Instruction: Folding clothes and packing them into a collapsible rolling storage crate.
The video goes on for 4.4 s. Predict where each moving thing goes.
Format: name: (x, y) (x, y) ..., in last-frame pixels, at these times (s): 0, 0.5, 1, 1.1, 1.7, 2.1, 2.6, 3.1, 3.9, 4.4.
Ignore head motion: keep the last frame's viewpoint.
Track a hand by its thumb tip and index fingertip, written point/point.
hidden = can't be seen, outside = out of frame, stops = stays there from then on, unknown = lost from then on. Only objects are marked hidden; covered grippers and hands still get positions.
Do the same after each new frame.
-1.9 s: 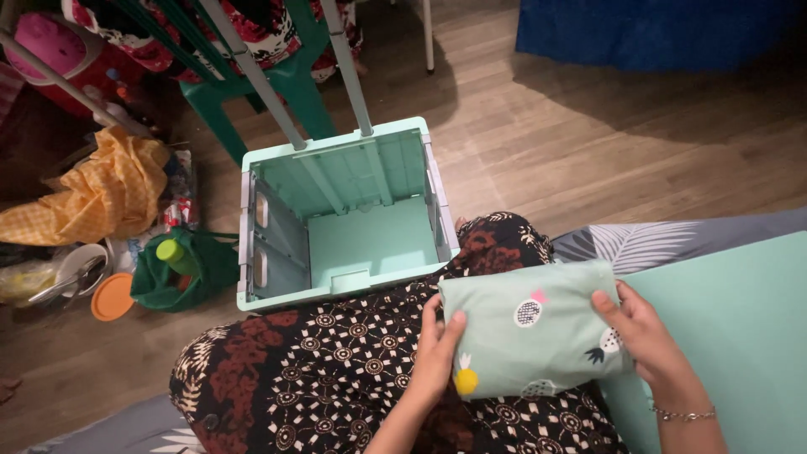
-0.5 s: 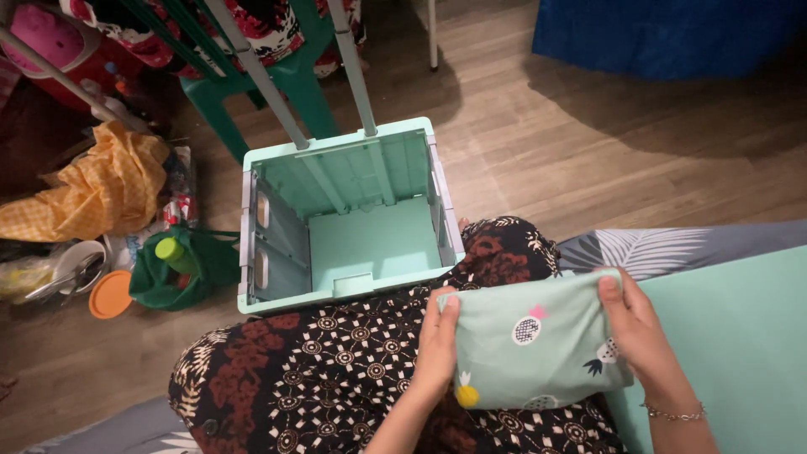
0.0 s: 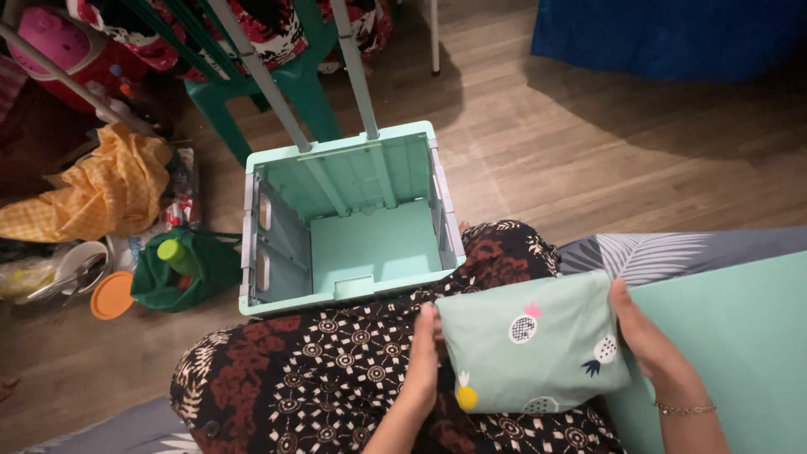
mint pineapple-print folded garment: (530, 343) (512, 335) (357, 204) (344, 205) (355, 241) (350, 237) (351, 235) (348, 236) (345, 245) (349, 253)
left hand: (429, 311)/(439, 305) (440, 320)/(427, 308) (296, 199)/(301, 200) (295, 199)/(305, 203) (325, 226)/(317, 229) (348, 239)/(324, 215) (354, 251)/(334, 213) (354, 253)/(334, 215) (340, 235)/(332, 230) (345, 246)/(337, 260)
right hand: (615, 283)/(580, 291) (579, 279)/(581, 273) (398, 152)/(406, 146) (379, 159)/(387, 158) (378, 229)/(377, 227) (375, 228)/(376, 225) (376, 224)/(377, 223) (368, 232)/(374, 222) (362, 226)/(379, 201) (361, 215)/(384, 227)

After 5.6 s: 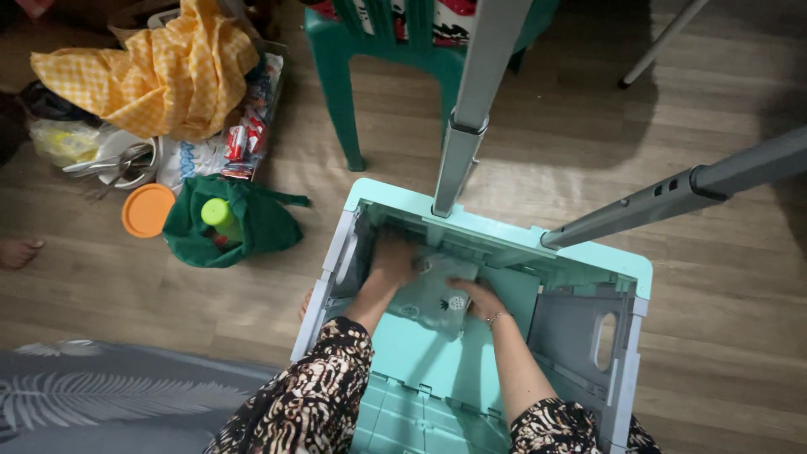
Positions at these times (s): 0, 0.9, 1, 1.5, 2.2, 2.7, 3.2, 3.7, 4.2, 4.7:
mint pineapple-print folded garment: (430, 293) (422, 279) (417, 279) (412, 290) stops
mint collapsible rolling crate: (474, 328) (474, 328) (474, 328) (474, 328) (474, 328) (474, 328) (462, 348) (463, 363) (488, 284) outside
left hand: (420, 271)/(412, 249) (421, 285)/(412, 245) (418, 284)/(411, 244) (418, 277)/(412, 250) (416, 280)/(413, 239) (402, 340)/(397, 303) (312, 335)/(286, 273) (292, 414)/(249, 346) outside outside
right hand: (452, 284)/(448, 277) (438, 269)/(447, 252) (422, 276)/(433, 259) (414, 272)/(439, 242) (409, 296)/(431, 249) (426, 315)/(432, 277) (564, 386)/(636, 321) (588, 359)/(624, 287) (582, 314)/(611, 265) outside

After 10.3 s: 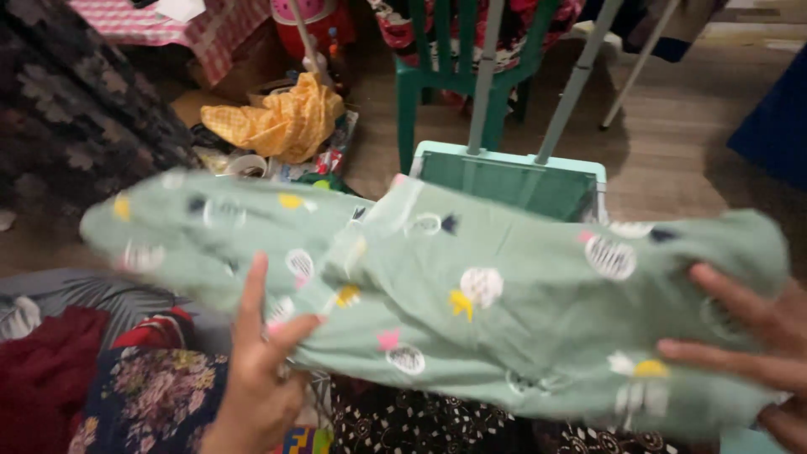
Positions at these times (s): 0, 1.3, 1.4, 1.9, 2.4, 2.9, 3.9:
mint pineapple-print pants: (441, 296) (481, 364) (481, 363) (481, 369) (470, 364) stops
left hand: (309, 356)/(324, 322) (445, 331)/(420, 306) (443, 335)/(421, 302) (430, 373)/(445, 322) (410, 386)/(404, 299) (409, 382)/(396, 368) (407, 396)/(409, 349)

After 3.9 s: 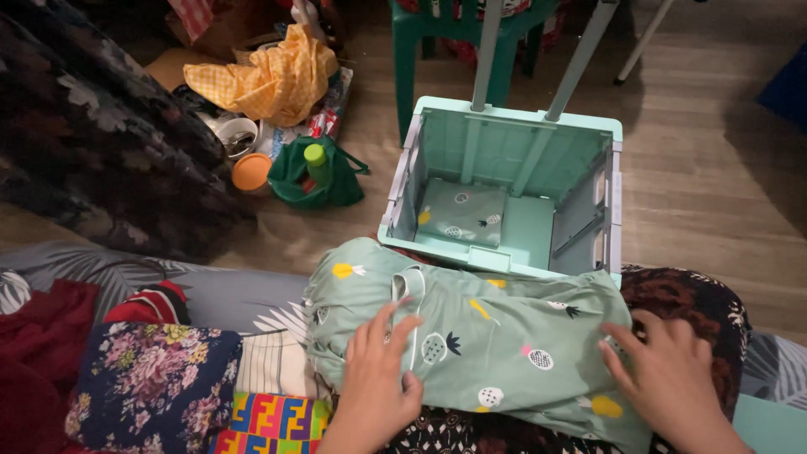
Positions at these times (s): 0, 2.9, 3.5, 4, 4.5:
mint pineapple-print pants: (477, 340) (538, 335) (700, 330) (676, 367) (644, 356)
left hand: (409, 374)/(410, 326) (349, 347)/(341, 316) (792, 453)/(751, 323) (578, 321)/(553, 298) (533, 308)/(537, 306)
right hand: (606, 357)/(606, 321) (750, 345)/(797, 316) (630, 432)/(685, 354) (798, 419)/(766, 384) (741, 419)/(767, 375)

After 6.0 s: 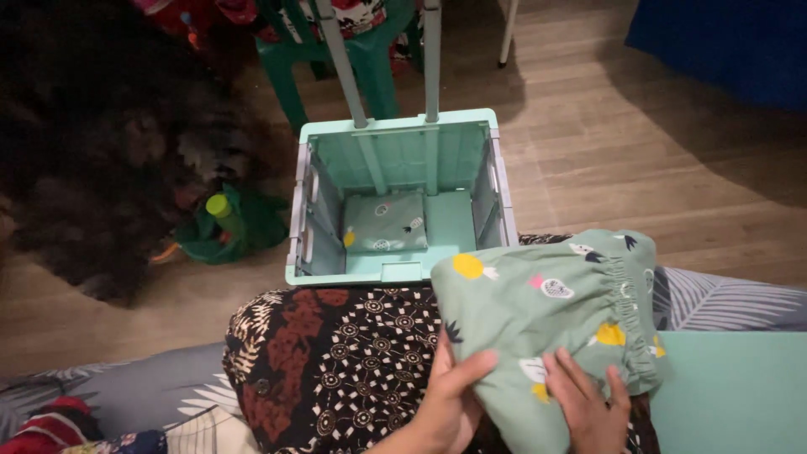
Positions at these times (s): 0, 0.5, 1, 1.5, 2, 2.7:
mint pineapple-print pants: (549, 328) (569, 374) (603, 413) (585, 405) (603, 391) (599, 350)
left hand: (488, 361)/(464, 308) (501, 351)/(514, 325) (532, 413)/(539, 407) (513, 374)/(512, 368) (550, 361)/(544, 328) (571, 384)/(566, 319)

